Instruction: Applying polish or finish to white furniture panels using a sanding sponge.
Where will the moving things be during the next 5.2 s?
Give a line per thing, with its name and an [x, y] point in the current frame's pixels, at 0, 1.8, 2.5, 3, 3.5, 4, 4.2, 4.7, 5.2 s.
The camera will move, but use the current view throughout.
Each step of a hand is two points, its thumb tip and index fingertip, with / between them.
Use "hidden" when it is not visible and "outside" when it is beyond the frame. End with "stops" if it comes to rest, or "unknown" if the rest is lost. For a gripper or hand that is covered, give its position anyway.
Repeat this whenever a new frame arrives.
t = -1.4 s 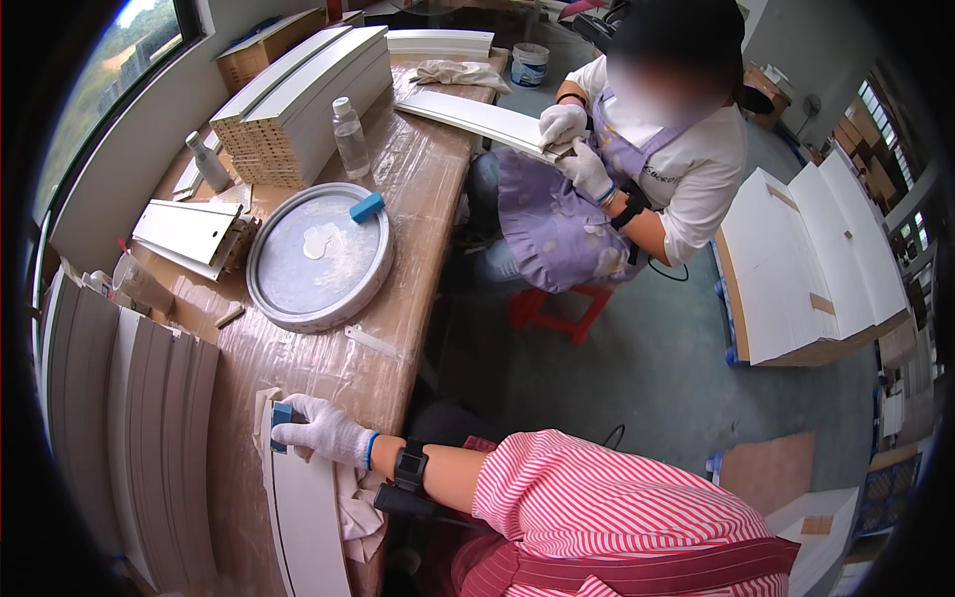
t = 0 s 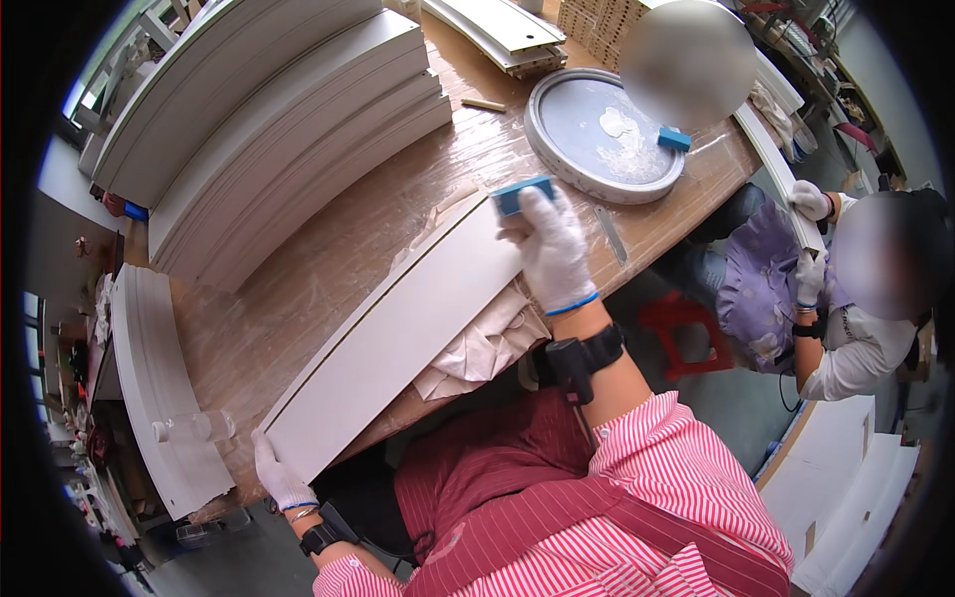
blue sanding sponge: [524, 196] [553, 160] [242, 442] [231, 455] [300, 529] [298, 530] [294, 522] [313, 535] [302, 531]
white grooved panel: [395, 328] [399, 358] [313, 445] [296, 469] [287, 450] stops
left hand: [257, 432]/[272, 421] [256, 446]/[275, 426] [233, 485]/[267, 428] [229, 486]/[260, 428] [232, 480]/[259, 425] stops
right hand: [527, 190]/[521, 187] [547, 165]/[552, 144] [259, 458]/[220, 423] [256, 468]/[214, 449] [322, 524]/[270, 522] [322, 526]/[269, 526] [322, 525]/[270, 523] [336, 535]/[286, 529] [329, 533]/[276, 528]

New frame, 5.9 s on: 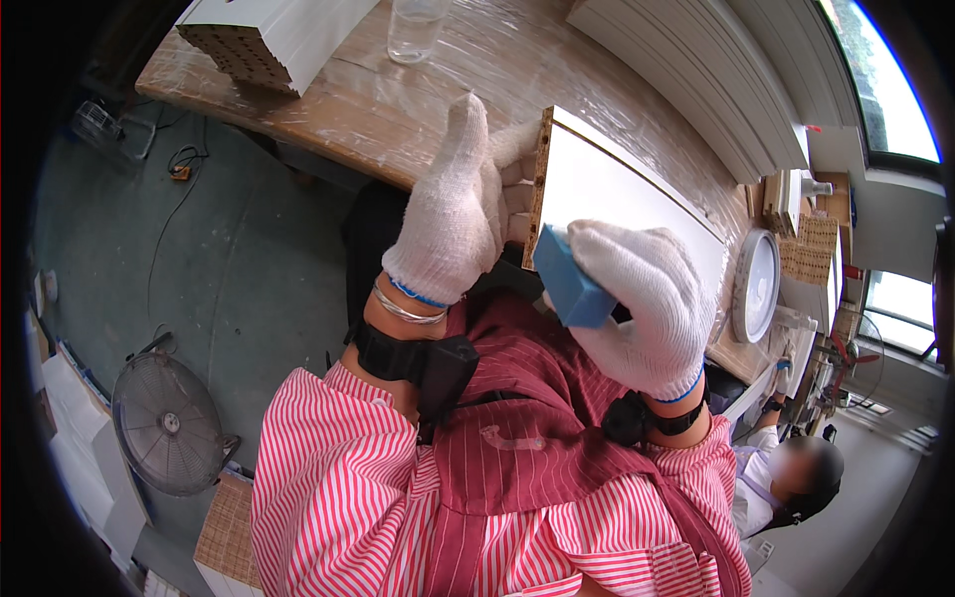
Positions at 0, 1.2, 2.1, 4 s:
blue sanding sponge: [571, 278] [643, 151] [732, 309] [755, 302]
white grooved panel: [630, 201] [658, 238] [575, 215] [693, 217]
left hand: [449, 100]/[557, 124] [466, 121]/[510, 138] [449, 141]/[441, 134] [515, 67]/[488, 6]
right hand: [567, 299]/[583, 238] [622, 171]/[663, 145] [723, 305]/[742, 309] [727, 275]/[739, 260]

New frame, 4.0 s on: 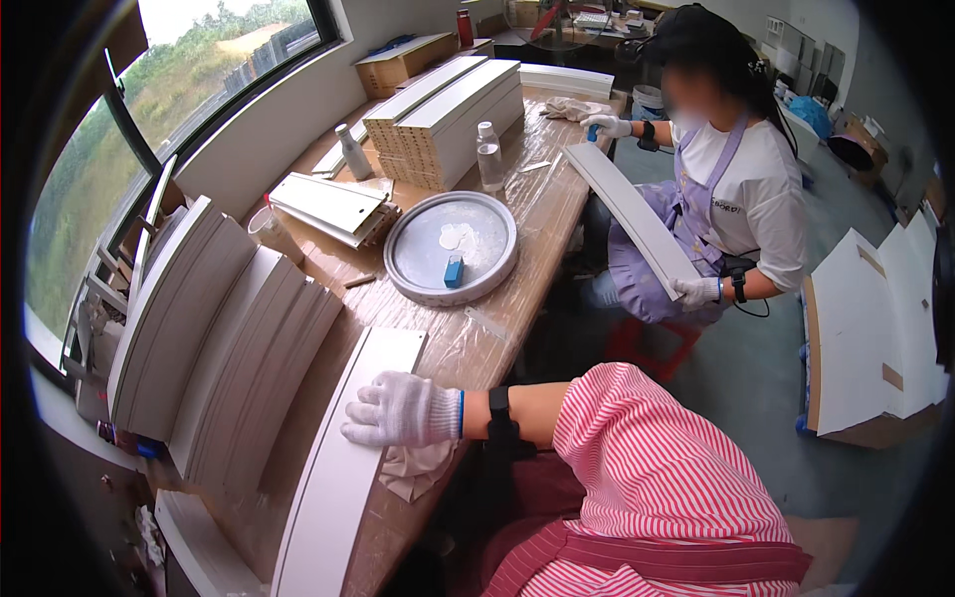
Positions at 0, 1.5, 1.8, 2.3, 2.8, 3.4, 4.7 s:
white grooved panel: [340, 470] [161, 455] [172, 570] outside [203, 592] [202, 594] [208, 575]
left hand: outside/[261, 590] outside outside outside outside outside [213, 538]/[174, 522]
right hand: [377, 432]/[357, 428] [219, 541]/[208, 532] outside [329, 554]/[326, 547] [349, 533]/[348, 528] [358, 528]/[356, 526] [441, 339]/[445, 330]

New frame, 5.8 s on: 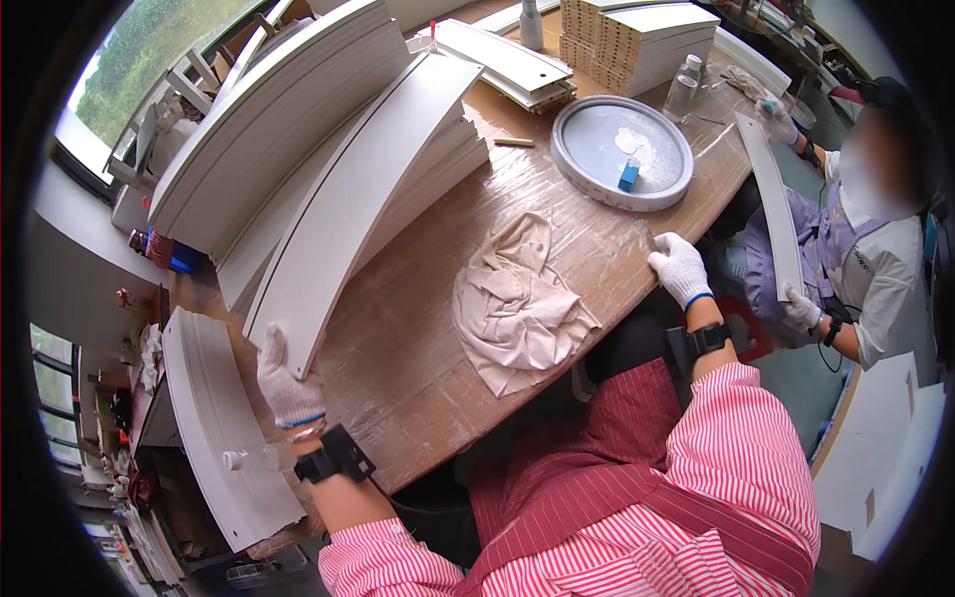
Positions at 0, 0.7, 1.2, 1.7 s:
white grooved panel: [355, 187] [481, 325] [475, 334] [457, 356]
thin metal scraper blade: [652, 242] [434, 380] [536, 210] [517, 236]
left hand: [273, 334]/[277, 329] [379, 457]/[368, 438] stops
right hand: [649, 254]/[656, 242] [469, 385]/[462, 379] [544, 225]/[539, 209] [521, 242]/[516, 227]

